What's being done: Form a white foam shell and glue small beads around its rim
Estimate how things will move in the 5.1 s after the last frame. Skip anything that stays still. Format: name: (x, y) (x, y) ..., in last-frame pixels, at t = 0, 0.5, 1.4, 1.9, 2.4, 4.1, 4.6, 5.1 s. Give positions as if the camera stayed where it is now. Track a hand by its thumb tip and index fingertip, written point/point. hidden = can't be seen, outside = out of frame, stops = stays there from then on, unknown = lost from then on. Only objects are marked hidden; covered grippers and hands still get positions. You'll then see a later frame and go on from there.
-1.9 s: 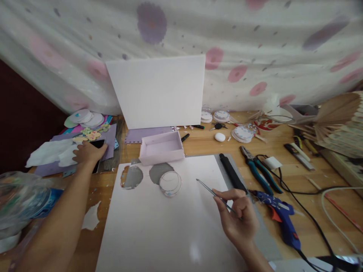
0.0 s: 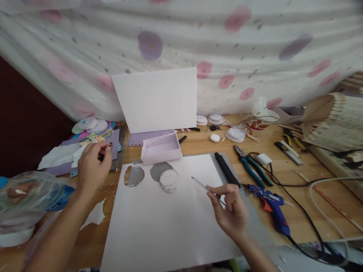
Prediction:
teal tweezers: (209, 191) (179, 204) (165, 215) (155, 221) (161, 208) stops
blue hot glue gun: (272, 203) (272, 203) (272, 203) (246, 188) (226, 175) (202, 180) (203, 180) (270, 190)
left hand: (111, 151)/(111, 147) (181, 199)/(176, 219) (168, 197)/(167, 214) (158, 203)/(157, 219) (167, 193)/(164, 206) (169, 195)/(159, 203) (169, 195)/(162, 204) (167, 195)/(164, 206)
right hand: (210, 193)/(227, 211) (185, 219)/(193, 232) (244, 193)/(252, 196) unknown

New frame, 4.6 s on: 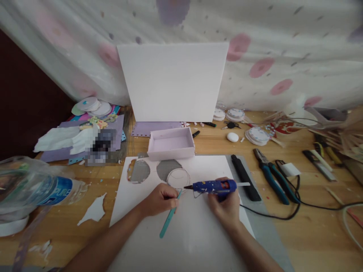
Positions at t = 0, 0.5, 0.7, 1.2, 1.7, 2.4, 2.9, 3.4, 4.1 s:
teal tweezers: (170, 215) (168, 215) (167, 225) (191, 235) (205, 209) (200, 210) (197, 213) (196, 213) (201, 214)
blue hot glue gun: (219, 188) (298, 208) (294, 211) (296, 216) stops
left hand: (179, 202)/(170, 212) (177, 202)/(172, 214) (174, 207)/(171, 222) (188, 213)/(181, 229) (170, 209)/(178, 198) (172, 206)/(179, 193) stops
right hand: (211, 191)/(217, 182) (278, 209)/(296, 223) (277, 210)/(297, 226) (187, 231)/(187, 236) (199, 203)/(207, 208) (194, 204)/(201, 207) (193, 208)/(194, 214) (193, 208)/(193, 214) (197, 209)/(201, 214)

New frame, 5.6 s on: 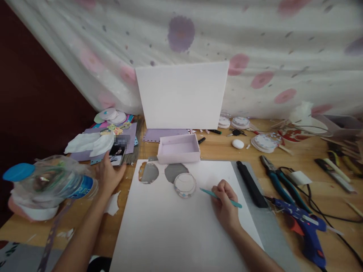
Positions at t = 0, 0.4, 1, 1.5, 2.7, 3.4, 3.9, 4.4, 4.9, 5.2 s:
teal tweezers: (221, 198) (220, 198) (220, 198) (221, 197) (229, 194) stops
right hand: (215, 189)/(223, 196) (214, 189)/(223, 196) (214, 188)/(223, 195) (215, 187)/(224, 194) (224, 186)/(232, 193) (221, 185)/(229, 191) stops

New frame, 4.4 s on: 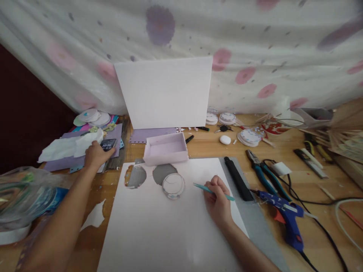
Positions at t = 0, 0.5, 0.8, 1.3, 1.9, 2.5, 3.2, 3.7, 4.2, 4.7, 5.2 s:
teal tweezers: (214, 191) (214, 192) (214, 192) (213, 192) (215, 191) (216, 177) (183, 168) (183, 167) (180, 165) (209, 175) (210, 202)
shallow pale pink box: (166, 149) (166, 149) (166, 149) (166, 149) (166, 149) (167, 156) (166, 157) (166, 156) (166, 157) (166, 152) (165, 149)
tiny blue bead: hidden hidden hidden hidden hidden hidden hidden hidden hidden (182, 168) (185, 197)
left hand: (116, 150)/(98, 146) (116, 145)/(95, 144) (117, 145)/(95, 144) (116, 149)/(98, 145) (139, 154)/(136, 142) (150, 175)/(159, 175) (150, 176)/(158, 176) (148, 176)/(158, 175) (149, 176)/(158, 176) (150, 166)/(157, 165) (172, 195)/(174, 192)
right hand: (208, 185)/(215, 190) (208, 185)/(216, 190) (208, 186)/(216, 191) (208, 185)/(216, 190) (209, 184)/(216, 190) (210, 182)/(212, 173) (182, 167)/(184, 169) (181, 167)/(185, 169) (179, 165)/(181, 167) (206, 173)/(223, 180) (209, 198)/(228, 206)

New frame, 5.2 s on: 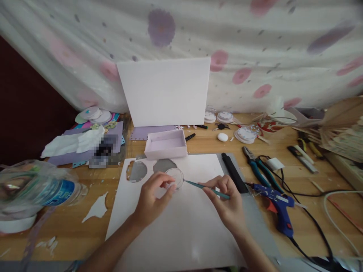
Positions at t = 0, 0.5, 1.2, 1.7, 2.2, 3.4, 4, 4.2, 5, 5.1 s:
teal tweezers: (207, 190) (198, 177) (195, 184) (191, 186) (194, 185) (199, 181) (192, 182) (194, 181) (205, 190) (205, 193)
tiny blue bead: (184, 180) (177, 170) (174, 175) (173, 175) (175, 173) (175, 173) (177, 170) (177, 168) (178, 173) (176, 175)
left hand: (171, 183)/(174, 181) (163, 170)/(167, 179) (173, 189)/(174, 169) (174, 189)/(174, 165) (174, 190)/(173, 165) (174, 191)/(174, 166) (174, 191)/(173, 170) (174, 191)/(173, 169) (176, 181)/(179, 175) (178, 183)/(180, 179)
right hand: (206, 186)/(223, 193) (198, 176)/(213, 180) (197, 183)/(209, 186) (192, 186)/(199, 190) (194, 184)/(204, 189) (199, 181)/(210, 187) (193, 183)/(199, 188) (195, 181)/(203, 187) (205, 189)/(222, 200) (204, 192)/(222, 203)

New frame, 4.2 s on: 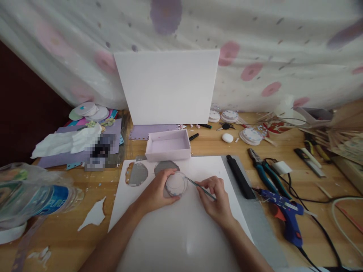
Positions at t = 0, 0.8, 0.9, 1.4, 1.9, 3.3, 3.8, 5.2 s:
teal tweezers: (200, 187) (216, 203) (216, 206) (215, 215) (211, 209) (172, 201) stops
blue hot glue gun: (288, 210) (288, 210) (288, 210) (288, 210) (288, 210) (309, 215) (212, 176) (210, 178)
tiny blue bead: (185, 177) (192, 193) (191, 198) hidden hidden hidden hidden hidden
left hand: (177, 197)/(177, 174) (183, 191)/(185, 184) (185, 194)/(188, 189) (180, 200)/(184, 202) (178, 195)/(182, 197) (176, 185)/(171, 197) (178, 188)/(168, 197) (177, 189)/(164, 192)
right hand: (201, 187)/(211, 195) (215, 201)/(236, 215) (215, 205)/(237, 220) (213, 214)/(236, 231) (212, 206)/(233, 222) (277, 207)/(297, 214) (206, 183)/(213, 187) (206, 184)/(211, 188)

